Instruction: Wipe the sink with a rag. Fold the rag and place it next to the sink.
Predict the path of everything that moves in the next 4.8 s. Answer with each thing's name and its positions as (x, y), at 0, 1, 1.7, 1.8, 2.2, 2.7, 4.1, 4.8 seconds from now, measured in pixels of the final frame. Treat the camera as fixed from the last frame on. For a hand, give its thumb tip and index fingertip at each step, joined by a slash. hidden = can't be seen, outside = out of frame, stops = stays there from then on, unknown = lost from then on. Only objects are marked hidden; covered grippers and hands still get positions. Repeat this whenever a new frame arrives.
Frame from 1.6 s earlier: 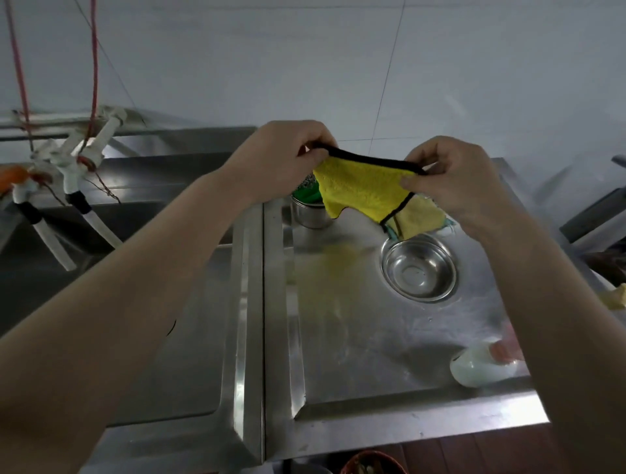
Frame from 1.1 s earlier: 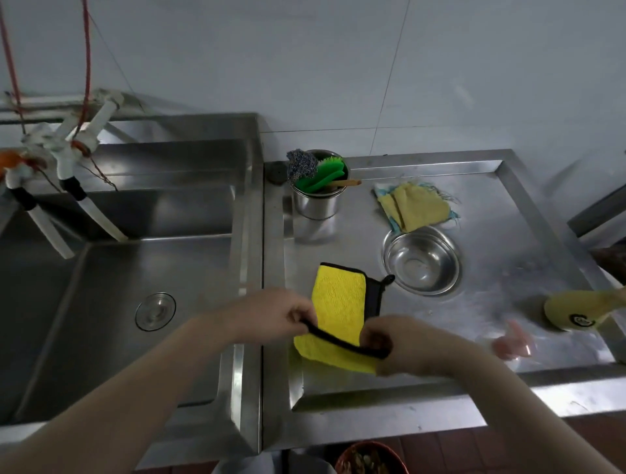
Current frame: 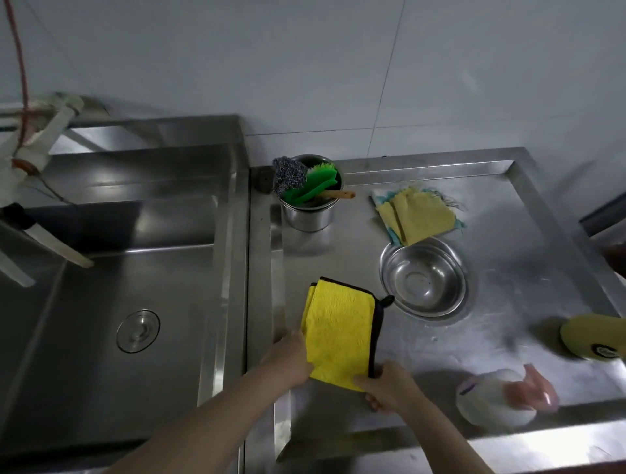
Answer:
yellow rag with black trim: (341, 332) (315, 286) stops
left hand: (311, 363)/(300, 346) (287, 320)/(286, 304) (288, 329)/(292, 313) (279, 334)/(286, 321) (254, 415)/(266, 406) outside outside outside
right hand: (356, 382)/(370, 391) (347, 331)/(344, 329) (333, 335)/(334, 324) (332, 342)/(330, 331) (319, 415)/(319, 410) outside outside outside

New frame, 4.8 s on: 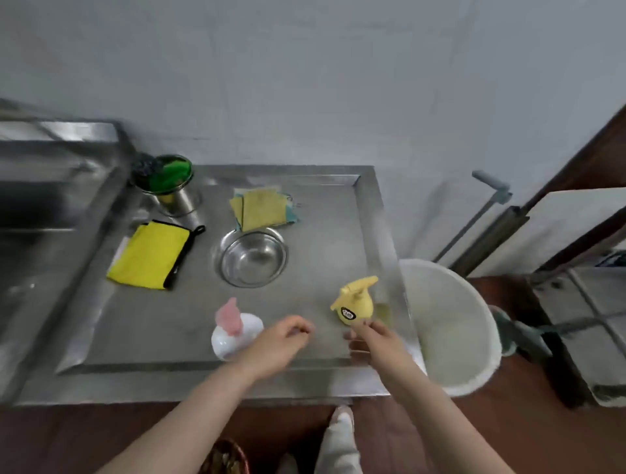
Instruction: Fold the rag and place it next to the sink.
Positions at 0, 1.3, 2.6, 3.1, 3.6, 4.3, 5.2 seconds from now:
white soap bottle with pink pump: (236, 332) (236, 333) (278, 250) (311, 218) (309, 189) (307, 181) (306, 181)
left hand: (309, 336)/(315, 333) (226, 364)/(224, 329) (277, 265)/(272, 240) (307, 229)/(300, 211) (305, 199)/(301, 182) (301, 190)/(298, 174) (298, 200)/(297, 190)
right hand: (351, 323)/(350, 330) (250, 340)/(251, 316) (289, 255)/(286, 248) (322, 224)/(323, 211) (319, 197)/(320, 183) (314, 186)/(318, 174) (331, 187)/(332, 187)

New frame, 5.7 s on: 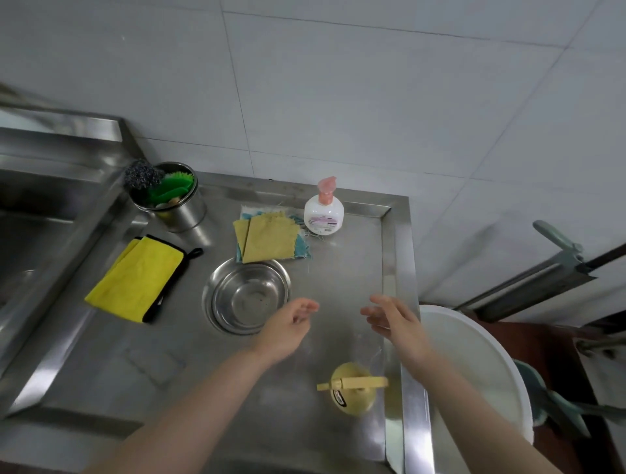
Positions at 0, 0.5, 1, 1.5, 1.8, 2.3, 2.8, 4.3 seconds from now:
yellow spray bottle: (352, 388) (350, 386) (348, 385) (344, 382) (344, 357) (348, 299) (358, 264) (371, 220)
left hand: (304, 321)/(317, 308) (309, 388)/(327, 366) (351, 419)/(343, 373) (354, 414)/(346, 371) (346, 386)/(341, 353) (360, 315)/(347, 295) (367, 274)/(360, 256) (367, 232)/(363, 215)
right hand: (380, 300)/(368, 302) (386, 394)/(372, 376) (356, 412)/(365, 378) (356, 410)/(359, 375) (349, 380)/(358, 354) (351, 311)/(361, 295) (357, 264)/(368, 253) (374, 221)/(383, 215)

